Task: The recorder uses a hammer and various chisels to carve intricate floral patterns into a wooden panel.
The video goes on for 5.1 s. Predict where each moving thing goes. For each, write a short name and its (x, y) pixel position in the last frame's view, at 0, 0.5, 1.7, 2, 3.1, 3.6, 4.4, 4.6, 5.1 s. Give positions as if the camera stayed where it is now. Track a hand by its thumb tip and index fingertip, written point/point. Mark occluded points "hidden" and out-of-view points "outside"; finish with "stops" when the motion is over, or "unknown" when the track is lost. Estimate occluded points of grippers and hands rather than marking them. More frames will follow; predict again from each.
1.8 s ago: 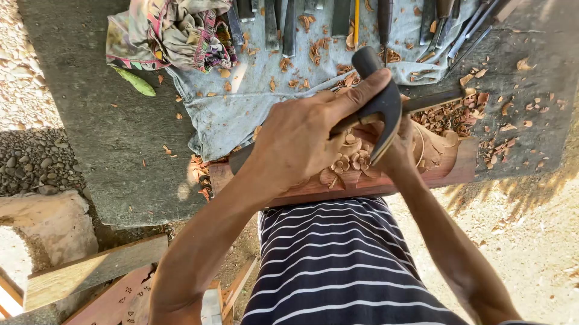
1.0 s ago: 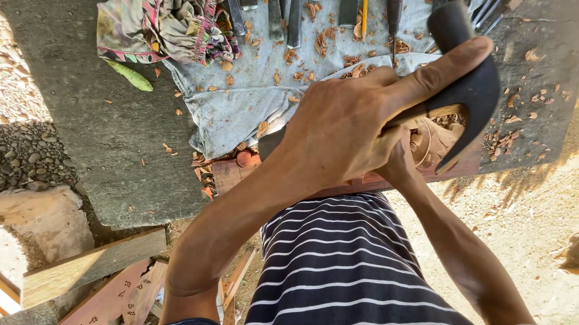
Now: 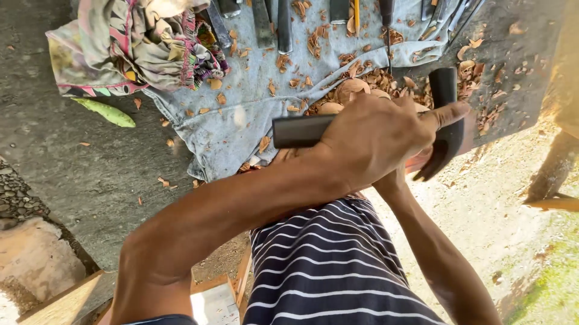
black claw hammer: (412, 128) (386, 84) (407, 101) (415, 97) (385, 117) (361, 105) (324, 216) (325, 207) (311, 224)
narrow chisel with dark handle: hidden (449, 108) hidden hidden hidden (466, 51) (374, 155) (365, 154) (367, 142)
left hand: (430, 121)/(486, 87) (376, 97)/(423, 48) (414, 123)/(461, 75) (430, 124)/(476, 50) (384, 129)/(425, 87) (352, 121)/(384, 62) (342, 199)/(289, 197) (346, 191)/(280, 182) (336, 209)/(273, 206)
right hand: (376, 136)/(383, 128) (420, 105)/(420, 100) (352, 129)/(365, 116) (352, 156)/(364, 138) (348, 149)/(360, 121) (460, 41)/(462, 39) (383, 171)/(364, 171) (372, 165)/(359, 171) (375, 150)/(368, 163)

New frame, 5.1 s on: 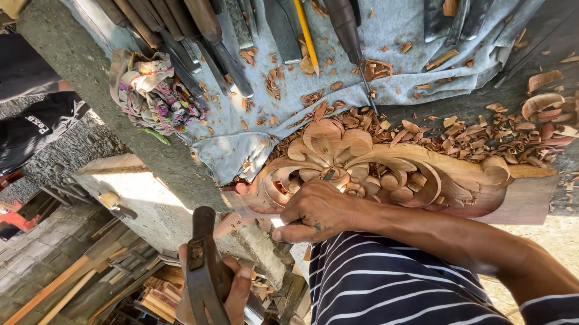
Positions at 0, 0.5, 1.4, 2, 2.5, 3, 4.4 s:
black claw hammer: (210, 275) (282, 265) (245, 261) (241, 249) (236, 236) (183, 280) (208, 242)
narrow chisel with dark handle: (303, 208) (301, 220) (308, 196) (306, 196) (297, 186) (306, 190) (306, 199)
left hand: (240, 268)/(198, 249) (292, 268)/(268, 259) (219, 256)/(247, 246) unknown
right hand: (278, 234)/(304, 227) (278, 217)/(302, 224) (286, 206)/(303, 219) (303, 173)/(314, 197) (288, 171)/(303, 190) (301, 171)/(301, 189) (296, 205)/(305, 200)

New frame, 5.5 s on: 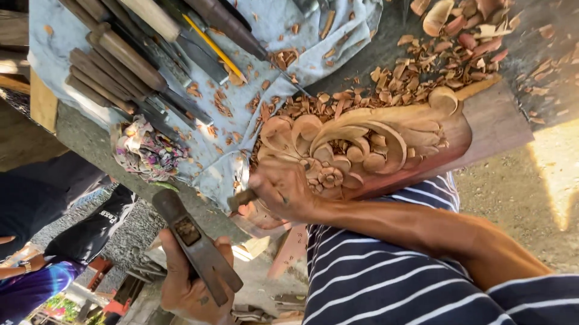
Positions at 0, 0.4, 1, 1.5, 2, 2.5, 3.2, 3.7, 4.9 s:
black claw hammer: (195, 246) (246, 213) (216, 250) (241, 247) (252, 239) (253, 226) (175, 258) (199, 260) (180, 253)
narrow chisel with dark handle: (258, 190) (272, 188) (183, 124) (130, 117) stops
wide gouge with thick brown wooden handle: (156, 80) (156, 80) (156, 80) (156, 80) (139, 96) (226, 210) (242, 212) (242, 212) (252, 198)
left hand: (210, 247)/(176, 225) (244, 229)/(220, 204) (226, 243)/(188, 239) (254, 246)/(219, 241) (264, 239)/(234, 228) (264, 230)/(234, 217) (192, 245)/(148, 239) (200, 260)/(176, 245) (202, 250)/(169, 236)
right hand: (255, 171)/(267, 185) (271, 172)/(270, 183) (234, 89)/(229, 81) (207, 4)/outside (139, 116)/(102, 76) (215, 241)/(206, 212) (217, 244)/(232, 215) (217, 235)/(235, 208) (226, 225)/(240, 199)

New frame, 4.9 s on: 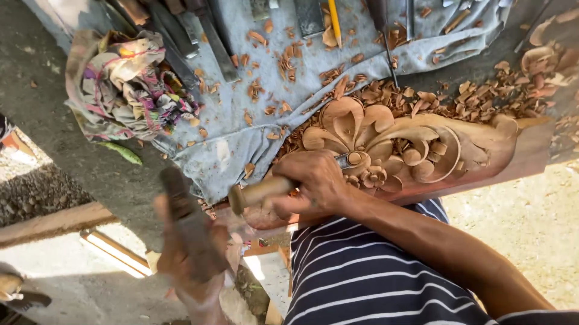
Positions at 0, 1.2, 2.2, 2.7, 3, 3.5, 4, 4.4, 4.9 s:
black claw hammer: (192, 230) (218, 192) (178, 255) (192, 231) (198, 221) (207, 206) (185, 195) stops
wide gouge with thick brown wooden handle: (288, 182) (287, 165) (283, 200) (284, 203) (291, 204) (358, 249) (301, 243) (286, 214) (287, 213)
left hand: (223, 231)/(179, 203) (227, 202)/(193, 161) (211, 288)/(149, 256) unknown
right hand: (270, 204)/(277, 180) (267, 185)/(278, 158) (269, 222)/(276, 200) (271, 226)/(282, 204) (277, 230)/(284, 204) (344, 285)/(357, 249) (293, 287)/(271, 221) (277, 254)/(266, 217) (274, 245)/(262, 213)

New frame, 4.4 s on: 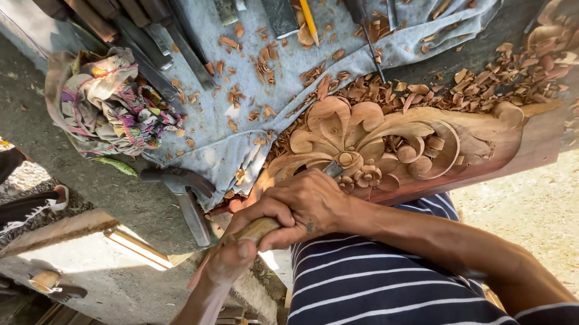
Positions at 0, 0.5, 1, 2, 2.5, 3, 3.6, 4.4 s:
wide gouge with thick brown wooden handle: (279, 212) (279, 211) (322, 244) (277, 215) (262, 179) (268, 207) (275, 213) (284, 164)
left hand: (248, 247)/(286, 221) (246, 240)/(288, 221) (317, 302)/(331, 249) (257, 254)/(288, 228) (224, 211)/(266, 202) (242, 255)/(276, 225) (253, 260)/(285, 222) (253, 173)/(268, 129)
right hand: (268, 253)/(258, 215) (264, 246)/(254, 212) (335, 287)/(327, 240) (272, 251)/(268, 203) (254, 207)/(261, 172) (261, 234)/(261, 183) (270, 240)/(267, 185) (265, 186)/(281, 144)

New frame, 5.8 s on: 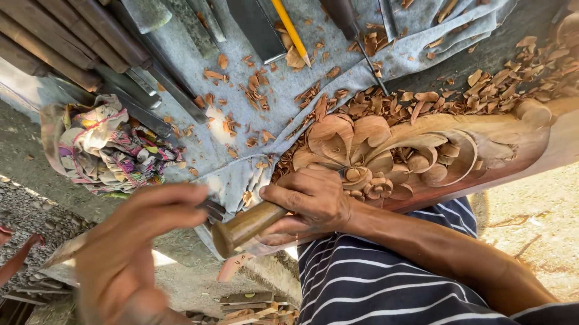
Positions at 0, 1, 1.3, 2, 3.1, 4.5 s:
wide gouge with thick brown wooden handle: (276, 209) (289, 260) (280, 242) (273, 221) (172, 276) (451, 236)
left hand: (173, 282)/(207, 217) (272, 270)/(272, 249) (222, 320)/(286, 225) (243, 260)/(286, 210) (148, 300)/(183, 258) outside/(476, 241)
right hand: (265, 229)/(263, 188) (282, 277)/(274, 252) (275, 276)/(274, 228) (269, 250)/(268, 203) (361, 191)/(334, 182) (375, 225)/(377, 211)

